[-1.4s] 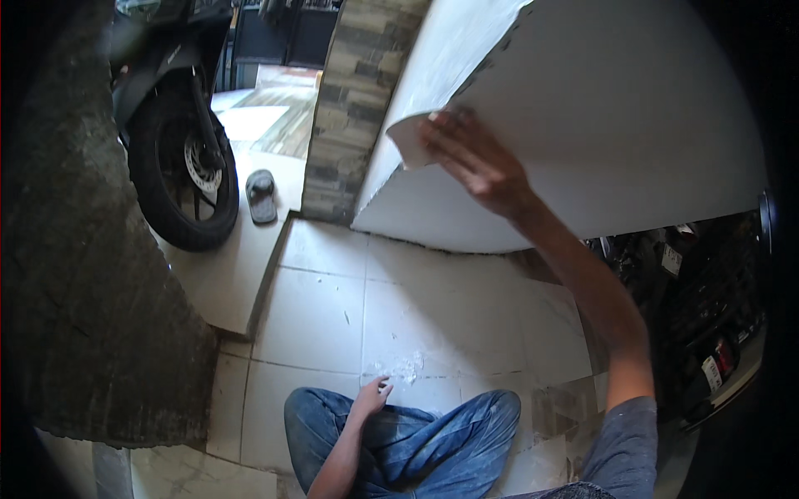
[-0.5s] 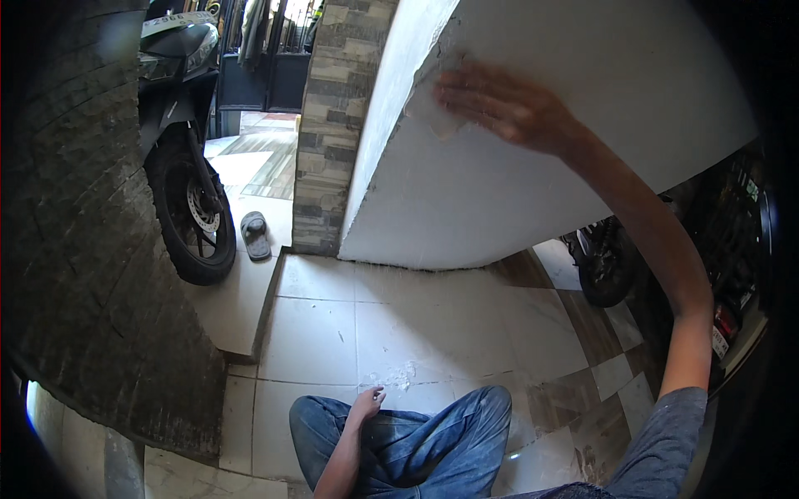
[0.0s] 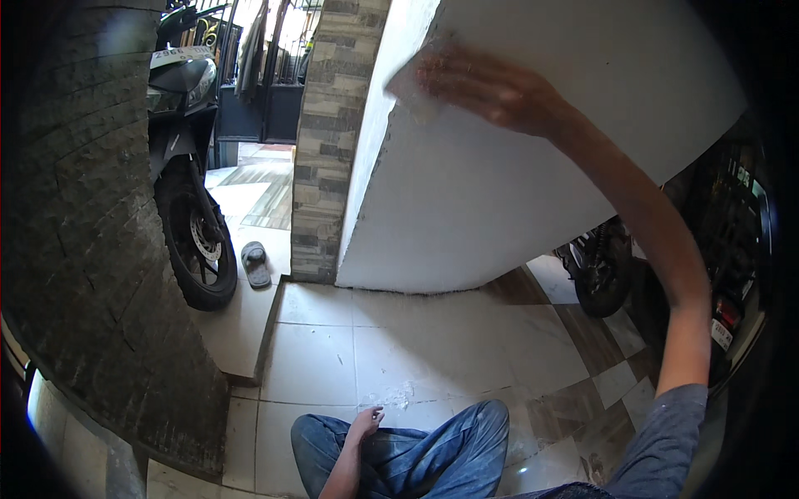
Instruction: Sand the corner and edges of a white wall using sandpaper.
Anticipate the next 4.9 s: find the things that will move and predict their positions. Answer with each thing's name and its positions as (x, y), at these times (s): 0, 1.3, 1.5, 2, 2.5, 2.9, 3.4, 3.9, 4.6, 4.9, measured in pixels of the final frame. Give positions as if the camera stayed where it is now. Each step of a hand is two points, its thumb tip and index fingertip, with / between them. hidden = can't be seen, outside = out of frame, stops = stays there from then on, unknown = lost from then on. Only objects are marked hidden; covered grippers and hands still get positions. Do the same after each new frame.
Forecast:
folded sandpaper sheet: (419, 82) (424, 101) (418, 116) (404, 141) (386, 176) (388, 167) (395, 186) (378, 216) (356, 238) (362, 255)
right hand: (479, 54)/(448, 34) (452, 129)/(425, 112) (436, 150)/(406, 139) (425, 168)/(399, 155) (415, 175)/(393, 172) (406, 188)/(384, 177) (408, 205)/(385, 198) (398, 222)/(383, 215) (382, 239)/(358, 239) (377, 256)/(363, 255)

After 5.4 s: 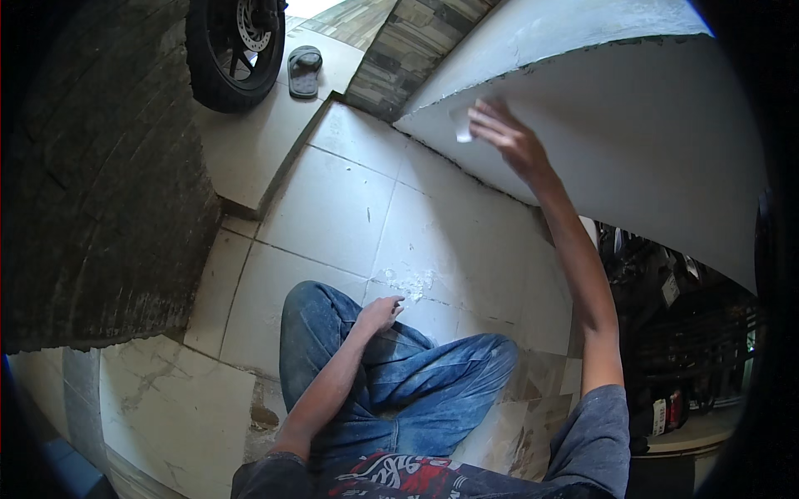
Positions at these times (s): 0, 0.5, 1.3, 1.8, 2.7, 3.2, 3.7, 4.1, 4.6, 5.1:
folded sandpaper sheet: (471, 120) (507, 69) (451, 115) (442, 133) (426, 262) (393, 290) (429, 286) (438, 298) (434, 300) (407, 294)
left hand: (402, 309)/(404, 299) (400, 310)/(401, 300) (400, 311)/(401, 300) (397, 312)/(399, 300) (400, 299)/(395, 273) (385, 292)/(382, 275) (429, 280)/(422, 272) (445, 297)/(439, 291) (444, 311)/(433, 284) (411, 302)/(403, 281)
right hand: (501, 124)/(477, 112) (516, 109)/(498, 97) (461, 125)/(445, 113) (453, 128)/(436, 115) (435, 277)/(430, 263) (404, 302)/(399, 284) (431, 296)/(434, 280) (440, 291)/(440, 284) (442, 296)/(445, 288) (430, 296)/(425, 286)

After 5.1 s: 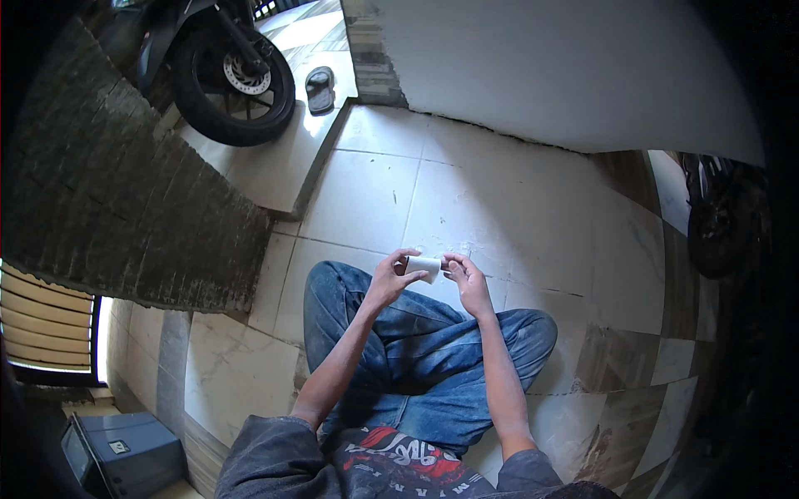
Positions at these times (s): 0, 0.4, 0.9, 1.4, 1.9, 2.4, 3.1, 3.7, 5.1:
folded sandpaper sheet: (423, 267) (419, 282) (426, 284) (466, 255) (448, 260) (464, 262) (475, 255) (472, 255) (455, 254)
left hand: (425, 274)/(419, 254) (418, 290)/(418, 272) (420, 281)/(418, 278) (408, 245)/(405, 234) (434, 261)/(436, 248) (434, 258)/(435, 246) (428, 255)/(428, 241) (433, 259)/(433, 246) (434, 265)/(440, 243)
right hand: (449, 266)/(446, 257) (429, 288)/(430, 279) (435, 284)/(438, 276) (463, 252)/(468, 252) (452, 256)/(454, 253) (458, 260)/(462, 257) (470, 254)/(474, 249) (465, 258)/(471, 246) (463, 254)/(461, 252)

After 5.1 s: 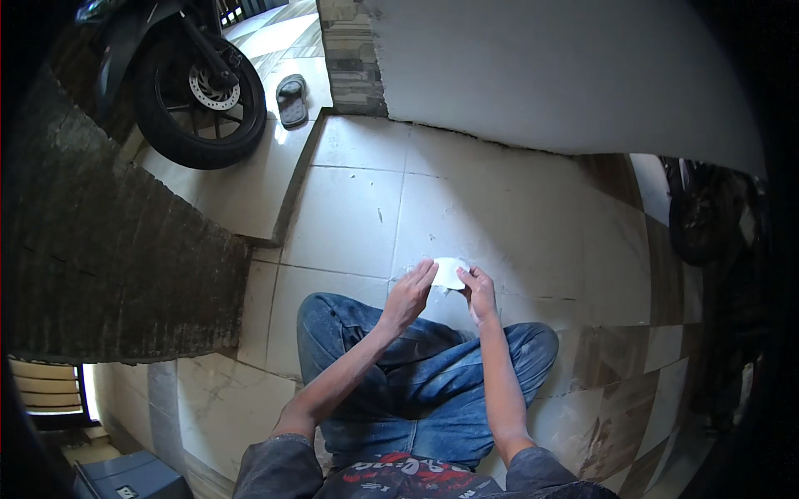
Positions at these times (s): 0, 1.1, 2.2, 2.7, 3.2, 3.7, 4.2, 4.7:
folded sandpaper sheet: (449, 273) (364, 30) outside outside hidden hidden hidden outside
left hand: (429, 286)/(434, 263) (414, 32)/(368, 27) (396, 10)/outside outside unknown
right hand: (457, 271)/(454, 269) (457, 272)/(454, 267) (444, 284)/(446, 274) (443, 286)/(445, 274) (441, 287)/(443, 276) (435, 288)/(439, 277) unknown

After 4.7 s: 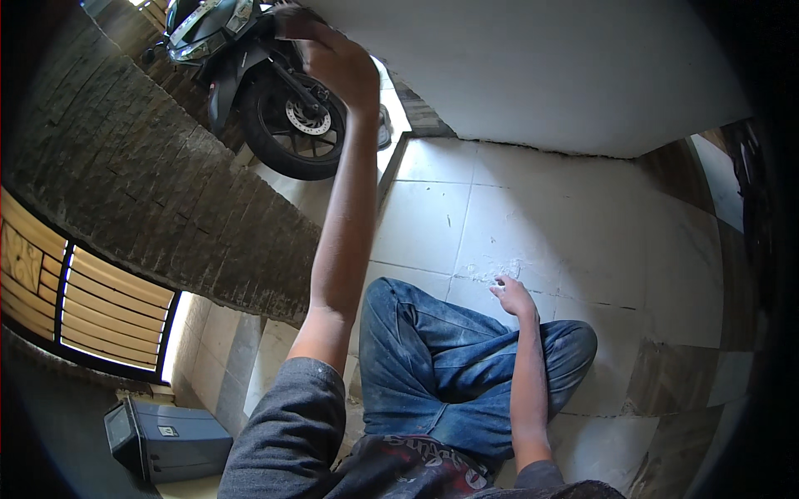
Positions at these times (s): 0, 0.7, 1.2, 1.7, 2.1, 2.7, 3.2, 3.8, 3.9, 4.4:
folded sandpaper sheet: (297, 22) (415, 75) (496, 148) (527, 236) (534, 241) (530, 247) (491, 286) (486, 289) (486, 289) (510, 118)
left hand: (335, 34)/(342, 38) (432, 81)/(392, 72) (495, 151)/(493, 143) (524, 232)/(522, 219) (518, 244)/(514, 235) (516, 251)/(508, 241) (475, 280)/(474, 272) (481, 274)/(481, 268) (478, 270)/(478, 263) (463, 253)/(464, 246)
right hand: (491, 288)/(497, 280) (489, 288)/(495, 279) (508, 253)/(520, 247) (540, 244)/(536, 240) (540, 246)/(541, 244) (524, 251)/(522, 244) (491, 286)/(490, 275) (486, 289)/(486, 283) (487, 285)/(487, 280) (500, 123)/(497, 120)

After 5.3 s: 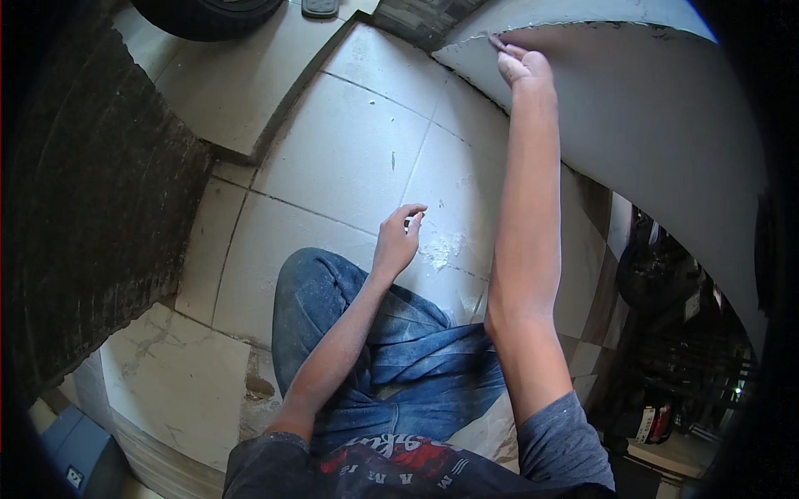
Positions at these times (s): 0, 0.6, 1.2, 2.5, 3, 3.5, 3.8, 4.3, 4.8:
folded sandpaper sheet: hidden hidden hidden (519, 97) (520, 100) (513, 89) (514, 96) (501, 79) hidden
left hand: (417, 215)/(423, 207) (418, 218)/(421, 210) (434, 167)/(436, 159) (442, 173)/(446, 168) (439, 171)/(444, 166) (441, 171)/(446, 167) stops

